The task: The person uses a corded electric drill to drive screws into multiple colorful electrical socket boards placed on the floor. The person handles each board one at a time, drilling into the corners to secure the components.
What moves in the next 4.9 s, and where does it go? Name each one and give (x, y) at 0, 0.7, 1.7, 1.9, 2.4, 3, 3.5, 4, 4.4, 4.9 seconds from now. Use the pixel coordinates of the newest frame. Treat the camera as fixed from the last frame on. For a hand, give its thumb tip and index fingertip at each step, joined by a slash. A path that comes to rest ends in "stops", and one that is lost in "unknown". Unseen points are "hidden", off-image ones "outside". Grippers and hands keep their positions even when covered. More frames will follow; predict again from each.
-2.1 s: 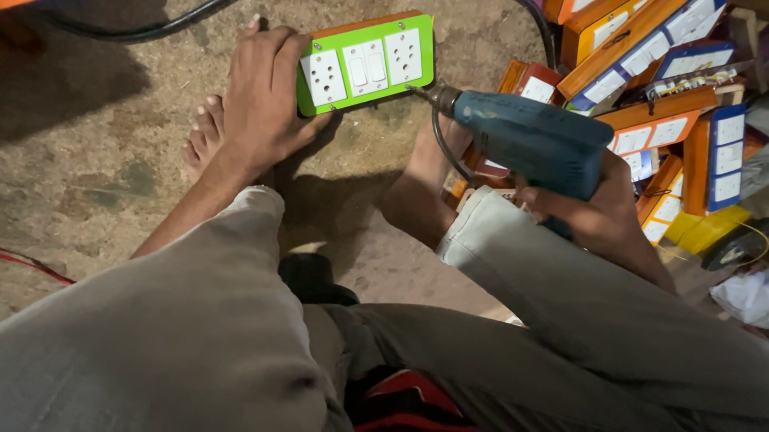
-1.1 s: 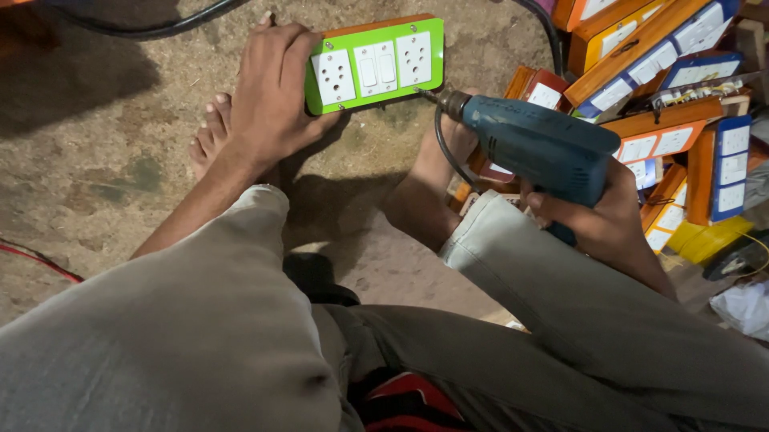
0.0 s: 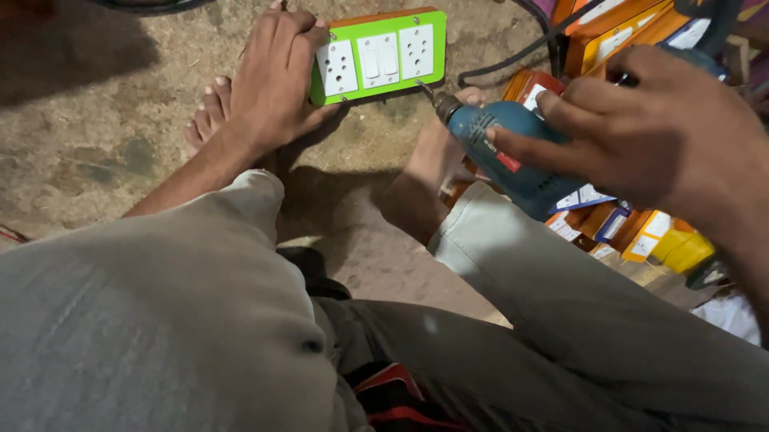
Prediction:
teal corded electric drill: (523, 156) (484, 131) (538, 131) (532, 134) (539, 133) (520, 139) (534, 145) (475, 149) stops
green-faced socket board: (379, 58) (380, 56) (379, 59) (380, 59) (382, 58) (381, 55) (362, 45) (365, 56) stops
left hand: (335, 98)/(318, 32) (336, 101)/(319, 29) (336, 101)/(316, 37) (335, 100)/(314, 36) (336, 99)/(314, 36) (336, 97)/(315, 39) (334, 96)/(287, 42) (356, 118)/(305, 76) stops
right hand: (592, 154)/(502, 127) (518, 175)/(526, 111) (539, 191)/(538, 150) (532, 189)/(533, 145) (532, 189)/(536, 147) (526, 187)/(536, 138) (532, 188)/(555, 144) (505, 184)/(530, 127) (495, 195)/(514, 128) (494, 191)/(513, 125)

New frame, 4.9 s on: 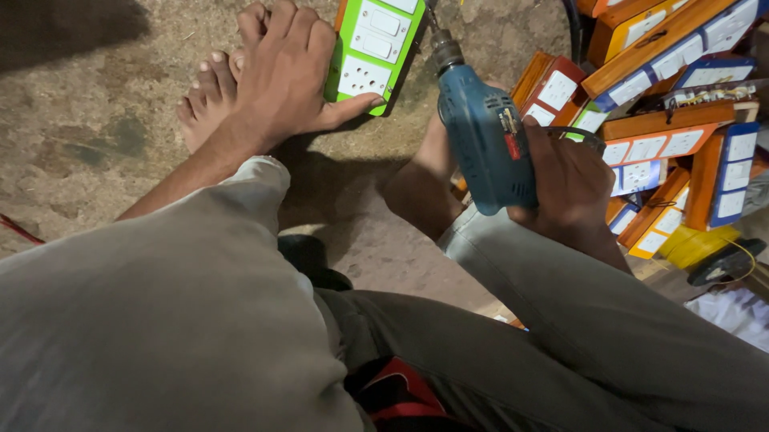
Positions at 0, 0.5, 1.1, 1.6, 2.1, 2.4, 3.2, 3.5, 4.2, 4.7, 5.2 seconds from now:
teal corded electric drill: (487, 138) (493, 112) (537, 110) (557, 149) (515, 157) (514, 158) (494, 161) (485, 163) (484, 166) (549, 128) (525, 122)
green-faced socket board: (377, 32) (376, 30) (374, 36) (365, 62) (364, 52) (367, 50) (370, 49) (369, 49) (374, 57) (366, 57) (360, 61)
left hand: (362, 94)/(313, 48) (361, 97)/(312, 46) (379, 115)/(318, 15) (329, 101)/(355, 17) (377, 104)/(360, 11) (381, 106)/(364, 9) (387, 103)/(367, 8) (382, 105)/(367, 11) (386, 104)/(370, 15) (382, 108)/(376, 22) (381, 110)/(388, 34)
right hand: (506, 187)/(531, 117) (510, 171)/(532, 96) (520, 164)/(546, 136) (544, 206)/(567, 159) (525, 210)/(537, 170) (519, 214)/(532, 170) (510, 218)/(516, 142) (506, 221)/(514, 145) (526, 220)/(508, 126) (526, 182)/(551, 143) (510, 176)/(539, 133)

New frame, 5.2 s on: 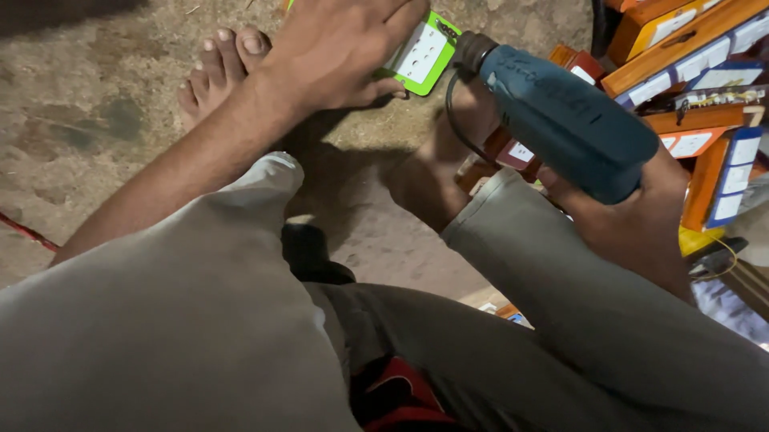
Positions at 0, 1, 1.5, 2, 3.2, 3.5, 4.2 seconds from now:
teal corded electric drill: (565, 118) (570, 122) (573, 124) (569, 131) (554, 121) (551, 117) (572, 98)
green-faced socket board: (383, 36) (384, 33) (396, 33) (402, 30) (395, 26) (399, 19) (420, 27)
left hand: (401, 93)/(418, 7) (405, 84)/outside (406, 85)/outside (404, 86)/(430, 1) (399, 85)/outside (399, 82)/outside (372, 63)/outside
right hand: (542, 175)/(579, 130) (546, 181)/(577, 143) (555, 179)/(588, 130) (558, 181)/(604, 117) (548, 181)/(580, 97) (545, 184)/(575, 101) (552, 159)/(585, 98)

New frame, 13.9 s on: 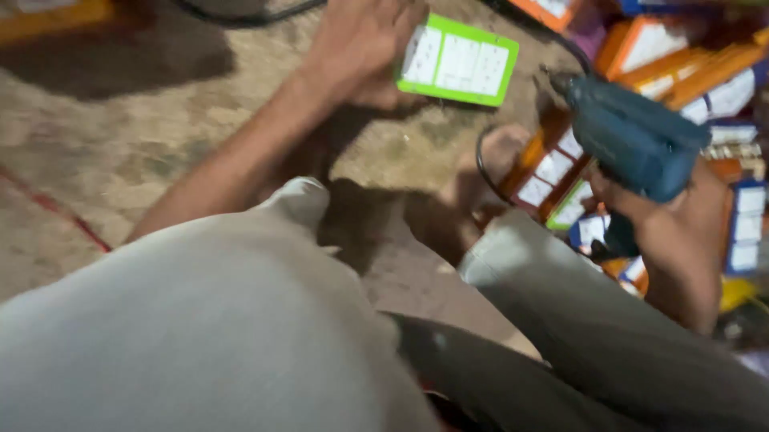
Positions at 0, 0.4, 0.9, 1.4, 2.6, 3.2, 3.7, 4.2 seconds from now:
teal corded electric drill: (631, 134) (645, 147) (623, 134) (632, 136) (637, 152) (598, 125) (589, 121) (582, 105)
green-faced socket board: (457, 62) outside outside outside hidden hidden hidden hidden
blue-faced socket board: hidden hidden hidden outside outside (436, 66) (430, 68) (426, 68)
left hand: (413, 88)/(417, 13) (179, 14)/outside outside outside (425, 35)/outside (434, 108)/(444, 26) (441, 108)/(447, 44) (439, 101)/(449, 39)
right hand: (596, 187)/(619, 146) (608, 193)/(633, 153) (596, 176)/(613, 149) (616, 178)/(634, 132) (615, 196)/(638, 147) (579, 167)/(590, 149) (575, 163)/(589, 141) (563, 153)/(597, 94)

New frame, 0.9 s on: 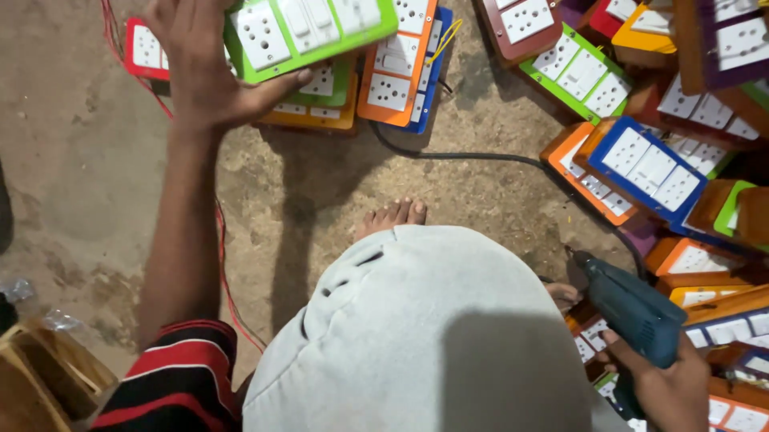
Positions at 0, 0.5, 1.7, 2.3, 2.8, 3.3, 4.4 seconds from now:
teal corded electric drill: (632, 307) (640, 311) (640, 319) (606, 289) (599, 284) (592, 269) (589, 247)
green-faced socket board: (309, 20) (295, 67) hidden hidden hidden hidden hidden
blue-faced socket board: hidden (362, 21) (555, 180) (492, 221) stops
left hand: (300, 80)/(239, 7) (248, 118)/(180, 14) (488, 200)/(506, 148) (484, 248)/(501, 199) (488, 250)/(501, 210) (488, 245)/(503, 207) (495, 246)/(508, 210)
right hand: (610, 336)/(625, 318) (627, 342)/(642, 308) (621, 350)/(641, 317) (590, 316)/(600, 306) (587, 311)/(599, 299) (577, 299)/(602, 264) (576, 282)/(599, 241)

